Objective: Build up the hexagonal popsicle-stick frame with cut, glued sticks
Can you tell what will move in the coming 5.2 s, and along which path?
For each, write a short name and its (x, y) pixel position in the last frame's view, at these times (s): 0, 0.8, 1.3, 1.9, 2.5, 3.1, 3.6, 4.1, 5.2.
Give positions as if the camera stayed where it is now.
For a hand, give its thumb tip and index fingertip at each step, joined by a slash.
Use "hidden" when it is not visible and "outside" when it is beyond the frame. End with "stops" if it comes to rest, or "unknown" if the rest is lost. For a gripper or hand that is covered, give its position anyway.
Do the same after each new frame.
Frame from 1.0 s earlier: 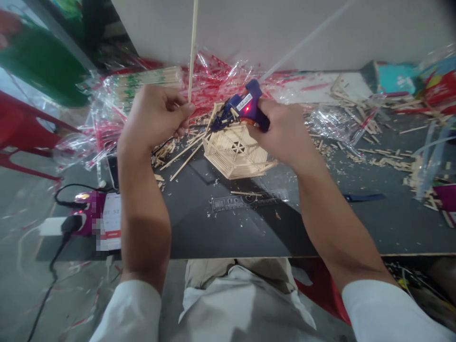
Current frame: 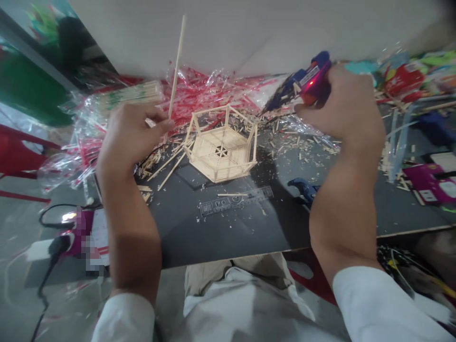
blue hot glue gun: (303, 84) (296, 92) (300, 104) (296, 122) (291, 145) stops
long thin wooden stick: (177, 68) (187, 86) (195, 94) (222, 117) (206, 135) (209, 134) (212, 132) (226, 130) (220, 135)
left hand: (172, 124)/(169, 127) (180, 128)/(171, 133) (181, 131)/(176, 137) (196, 136)/(198, 140) (179, 126)/(177, 136) (191, 134)/(190, 142) unknown
right hand: (295, 108)/(305, 92) (295, 111)/(301, 105) (301, 120)/(307, 115) (246, 112)/(238, 106) (227, 128)/(223, 128) (227, 131)/(225, 134) (228, 133)/(223, 132) (261, 94)/(251, 107) (256, 122)/(257, 120)

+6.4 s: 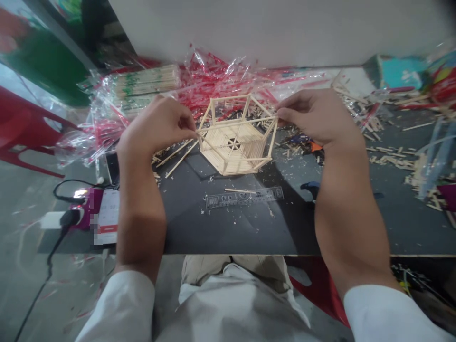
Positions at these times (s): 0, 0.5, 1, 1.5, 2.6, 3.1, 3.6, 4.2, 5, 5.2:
left hand: (198, 136)/(193, 137) (193, 133)/(191, 134) (195, 129)/(192, 131) (196, 131)/(194, 133) (183, 122)/(181, 131) (189, 128)/(182, 133) (181, 123)/(178, 125) (177, 171)/(194, 171) (189, 135)/(186, 132) (189, 135)/(188, 132)
right hand: (277, 116)/(277, 114) (279, 116)/(278, 113) (275, 117)/(278, 112) (273, 120)/(279, 114) (301, 112)/(300, 107) (312, 113)/(309, 115) (298, 140)/(292, 141) (250, 184)/(250, 185) stops

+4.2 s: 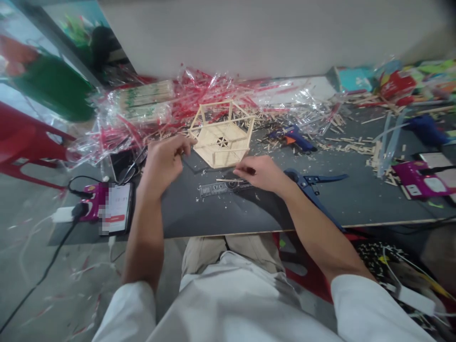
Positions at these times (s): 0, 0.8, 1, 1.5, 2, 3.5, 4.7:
long thin wooden stick: hidden hidden hidden (178, 138) (165, 125) (222, 123) (223, 125)
left hand: (174, 160)/(187, 159) (183, 137)/(181, 134) (184, 136)/(183, 135) (177, 152)/(173, 145) (164, 133)/(163, 137) (214, 151)/(215, 152) (214, 153)/(214, 152)
right hand: (236, 172)/(237, 173) (237, 172)/(237, 174) (237, 171)/(238, 174) (236, 172)/(237, 176) (235, 174)/(237, 179) (226, 96)/(230, 97) (231, 97)/(232, 98)

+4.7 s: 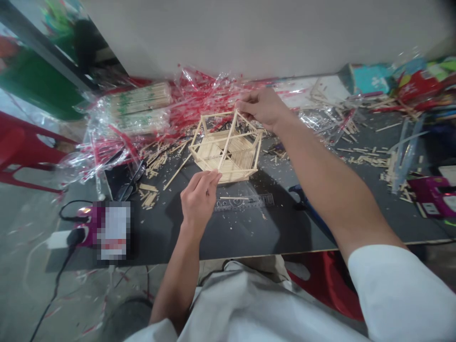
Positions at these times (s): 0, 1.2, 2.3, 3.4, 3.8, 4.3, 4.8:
right hand: (235, 107)/(237, 108) (229, 140)/(222, 144) (238, 99)/(240, 106) (233, 109)/(237, 110) stops

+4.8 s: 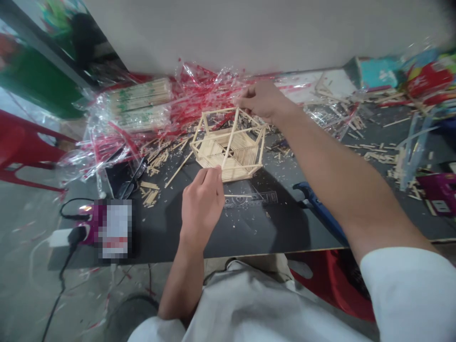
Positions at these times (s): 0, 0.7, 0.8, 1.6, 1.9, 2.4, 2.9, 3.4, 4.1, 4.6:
left hand: (218, 176)/(222, 173) (220, 174)/(231, 168) (220, 173)/(229, 170) (221, 173)/(225, 173) (220, 174)/(224, 175) (219, 174)/(223, 175) (216, 176)/(227, 172) (218, 174)/(226, 176) (215, 173)/(224, 178) (217, 174)/(225, 174)
right hand: (237, 104)/(241, 108) (237, 104)/(242, 109) (237, 104)/(242, 109) (238, 104)/(242, 109) (237, 104)/(241, 110) (237, 104)/(242, 108) (237, 104)/(242, 109) (237, 104)/(242, 109) (237, 98)/(243, 104) (233, 140)/(223, 140)

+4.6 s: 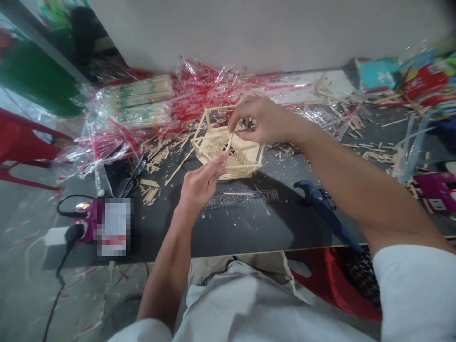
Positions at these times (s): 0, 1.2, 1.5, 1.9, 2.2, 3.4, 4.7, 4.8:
long thin wooden stick: (231, 139) (231, 140) (231, 140) (231, 139) (231, 139) (257, 210) (245, 201) (246, 201)
left hand: (218, 171)/(227, 171) (216, 171)/(228, 168) (217, 171)/(227, 173) (215, 171)/(228, 166) (218, 171)/(226, 170) (246, 213)/(248, 209) (237, 206)/(239, 201) (237, 206)/(239, 201)
right hand: (234, 137)/(225, 137) (236, 140)/(232, 134) (233, 136)/(232, 133) (234, 135)/(232, 133) (234, 133)/(232, 132) (264, 213)/(258, 219) (251, 206)/(245, 210) (251, 206)/(245, 208)

